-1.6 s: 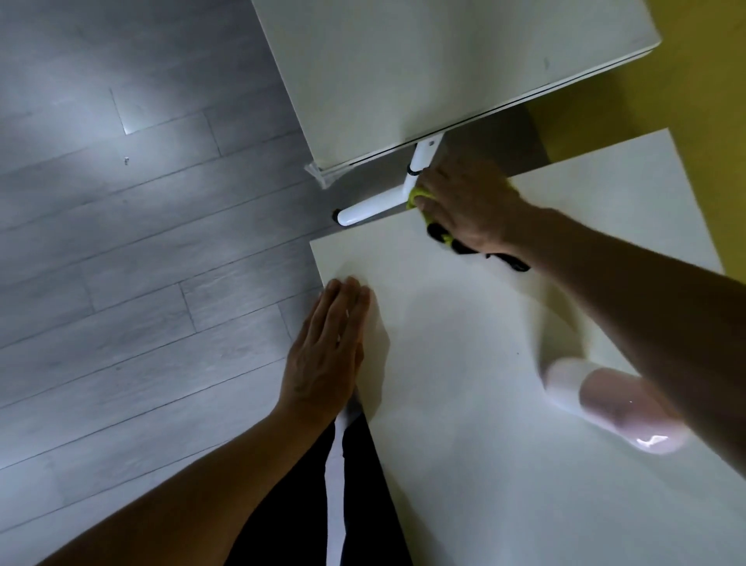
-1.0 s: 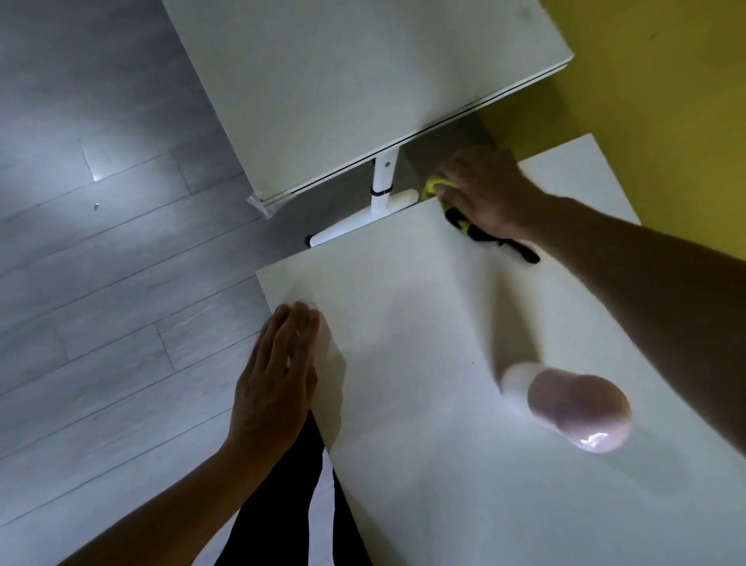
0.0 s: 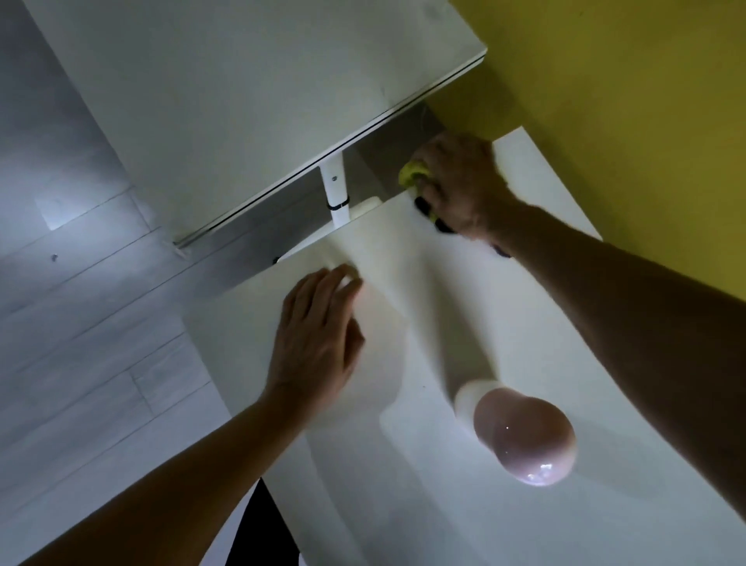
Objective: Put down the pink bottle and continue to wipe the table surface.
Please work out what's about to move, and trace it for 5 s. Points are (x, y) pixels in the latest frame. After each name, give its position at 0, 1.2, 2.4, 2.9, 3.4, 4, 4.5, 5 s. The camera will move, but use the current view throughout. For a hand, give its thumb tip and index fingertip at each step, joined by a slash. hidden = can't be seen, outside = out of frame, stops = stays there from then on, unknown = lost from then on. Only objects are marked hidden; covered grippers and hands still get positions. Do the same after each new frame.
yellow cleaning cloth with black trim: (436, 193) (610, 278) (613, 290) (692, 403) (694, 394) outside outside outside
left hand: (347, 317)/(348, 279) (501, 269)/(520, 225) (522, 304)/(557, 285) (551, 337)/(579, 291) (608, 529)/(673, 425) (607, 539)/(677, 427) (611, 546)/(679, 432) outside
right hand: (414, 182)/(417, 168) (618, 260)/(630, 246) (613, 263)/(633, 250) (703, 382)/(714, 369) (696, 377)/(707, 356) outside outside outside

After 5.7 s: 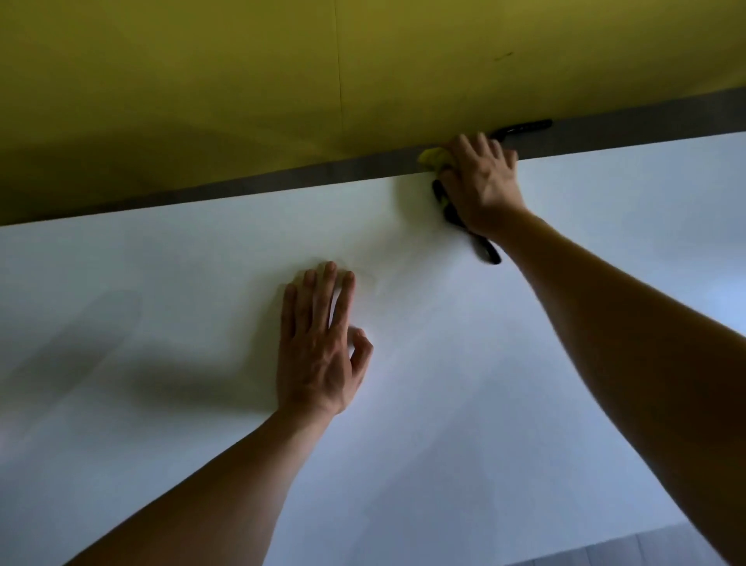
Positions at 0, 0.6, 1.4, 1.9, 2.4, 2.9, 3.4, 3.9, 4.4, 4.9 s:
yellow cleaning cloth with black trim: (457, 182) (310, 200) (369, 190) (597, 161) (620, 154) (620, 159) (740, 138) outside outside outside
left hand: (349, 327)/(342, 273) (351, 328)/(340, 273) (350, 328)/(338, 275) (501, 288)/(488, 245) (582, 275)/(584, 227) (581, 273)/(585, 224) (584, 274)/(586, 226) (582, 275)/(583, 228) (588, 276)/(585, 229) (664, 426)/(647, 376)
right hand: (447, 170)/(453, 159) (286, 194)/(295, 171) (344, 191)/(353, 167) (594, 151)/(593, 144) (619, 145)/(610, 136) (607, 157)/(606, 145) (742, 128)/(729, 127) outside outside outside

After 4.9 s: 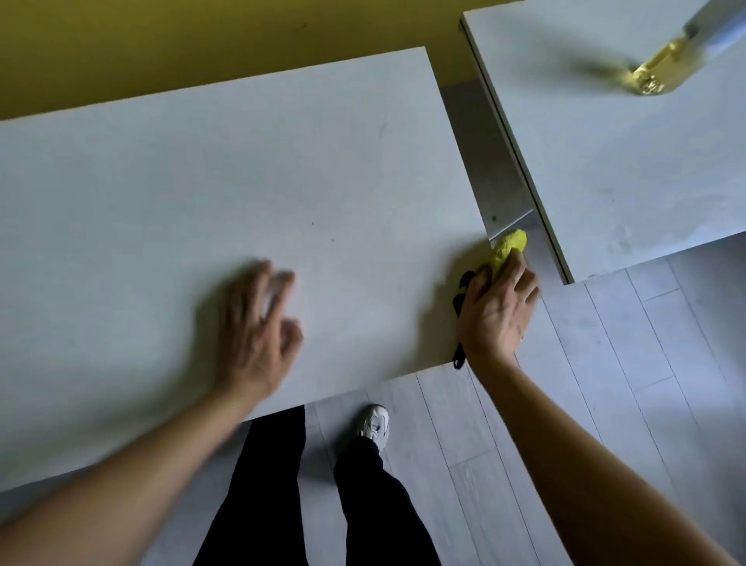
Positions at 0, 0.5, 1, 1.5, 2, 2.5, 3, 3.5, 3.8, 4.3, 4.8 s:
yellow cleaning cloth with black trim: (494, 274) (494, 257) (484, 240) (520, 284) (632, 239) (654, 198) (619, 204) (714, 178) (563, 200) (735, 154) (635, 164)
left hand: (287, 321)/(282, 279) (318, 347)/(302, 296) (311, 333)/(298, 284) (350, 331)/(352, 308) (502, 298)/(488, 276) (574, 284)/(568, 255) (574, 274)/(569, 252) (567, 279)/(561, 260) (580, 273)/(559, 261) (580, 273)/(569, 257) (577, 273)/(567, 257)
right hand: (489, 272)/(515, 257) (473, 265)/(504, 236) (471, 248)/(495, 217) (510, 293)/(530, 271) (627, 250)/(639, 217) (633, 225)/(641, 178) (603, 241)/(604, 195) (682, 205)/(692, 160) (557, 233)/(539, 200) (704, 164)/(719, 131) (621, 189)/(612, 152)

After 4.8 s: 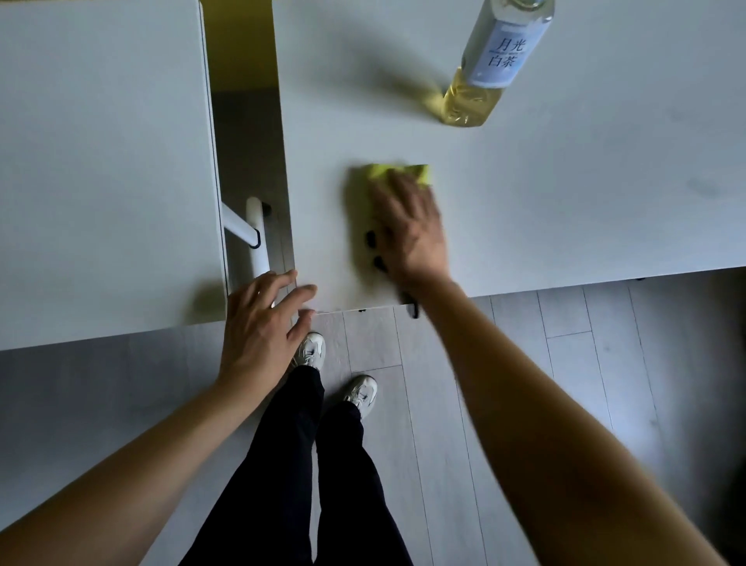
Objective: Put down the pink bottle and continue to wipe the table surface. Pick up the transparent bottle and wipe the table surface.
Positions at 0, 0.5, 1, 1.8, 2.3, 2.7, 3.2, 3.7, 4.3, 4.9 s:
yellow cleaning cloth with black trim: (400, 201) (400, 190) (500, 175) (559, 152) (568, 110) (457, 98) (370, 81) (528, 48) (431, 15) (291, 9)
transparent tea bottle with blue cap: (499, 56) (499, 56) (499, 56) (502, 49) (476, 180) stops
left hand: (303, 308)/(306, 289) (307, 306)/(308, 288) (339, 258)/(340, 236) (494, 97)/(475, 64) (476, 228)/(453, 170) (347, 227)/(333, 194) (340, 224)/(328, 193) (339, 177)/(328, 149) (340, 128)/(331, 104) (334, 103)/(324, 75)
right hand: (380, 225)/(380, 183) (375, 219)/(382, 167) (473, 194)/(487, 154) (534, 169)/(551, 132) (544, 130)/(556, 91) (452, 130)/(437, 87) (369, 113)/(349, 82) (504, 76)/(514, 33) (415, 44)/(410, 7) (284, 34)/(265, 2)

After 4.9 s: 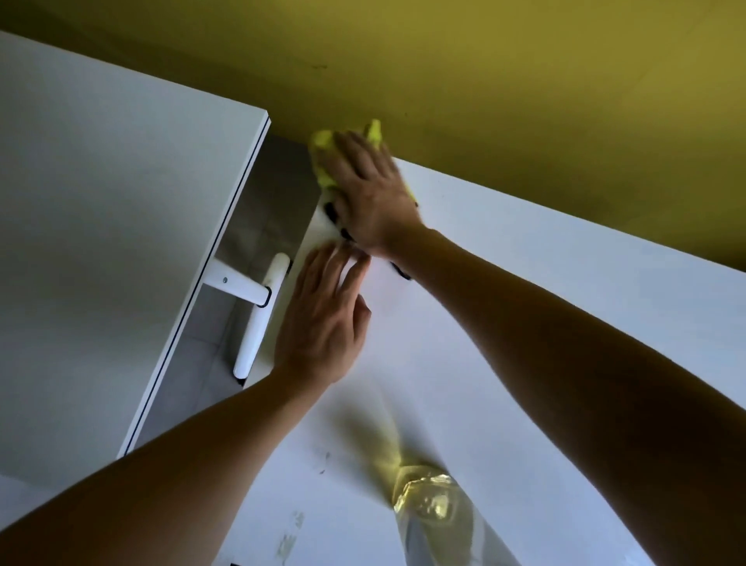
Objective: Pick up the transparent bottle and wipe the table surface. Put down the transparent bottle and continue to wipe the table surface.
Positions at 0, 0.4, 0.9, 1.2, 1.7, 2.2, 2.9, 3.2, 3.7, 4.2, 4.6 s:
yellow cleaning cloth with black trim: (353, 167) (608, 232) (444, 214) (562, 233) (636, 263) outside (667, 346) outside (635, 458) (681, 544) outside
left hand: (351, 290)/(356, 250) (353, 285)/(361, 250) (355, 289)/(364, 253) (359, 291)/(365, 255) (515, 384)/(520, 307) (543, 452)/(573, 337) (540, 454)/(575, 335) (540, 454)/(576, 334) (525, 459)/(578, 334) (528, 452)/(577, 331) (603, 513)/(608, 398)
right hand: (333, 191)/(331, 149) (575, 247)/(593, 205) (411, 245)/(421, 199) (527, 257)/(540, 213) (594, 279)/(610, 237) outside (627, 371)/(648, 320) outside (592, 483)/(627, 435) (612, 555)/(666, 510) outside/(673, 559)

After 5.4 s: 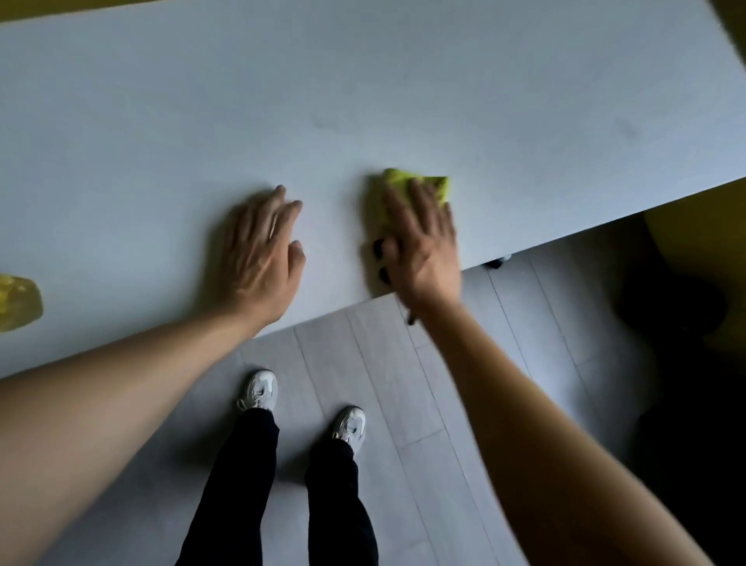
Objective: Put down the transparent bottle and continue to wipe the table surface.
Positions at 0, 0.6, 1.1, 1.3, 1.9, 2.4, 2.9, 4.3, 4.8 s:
yellow cleaning cloth with black trim: (416, 208) (366, 227) (564, 158) (497, 164) (518, 124) (277, 129) (486, 73) (273, 20) outside
left hand: (291, 241)/(290, 205) (301, 232)/(293, 190) (302, 230)/(294, 188) (303, 231)/(295, 189) (288, 228)/(271, 186) (277, 230)/(253, 192) (281, 228)/(265, 185) (294, 136)/(271, 104) (295, 137)/(271, 108)
right hand: (389, 241)/(396, 190) (335, 265)/(345, 212) (542, 171)/(559, 135) (468, 191)/(481, 146) (490, 148)/(503, 106) (261, 169)/(252, 130) (461, 87)/(480, 56) (271, 52)/(255, 20) outside

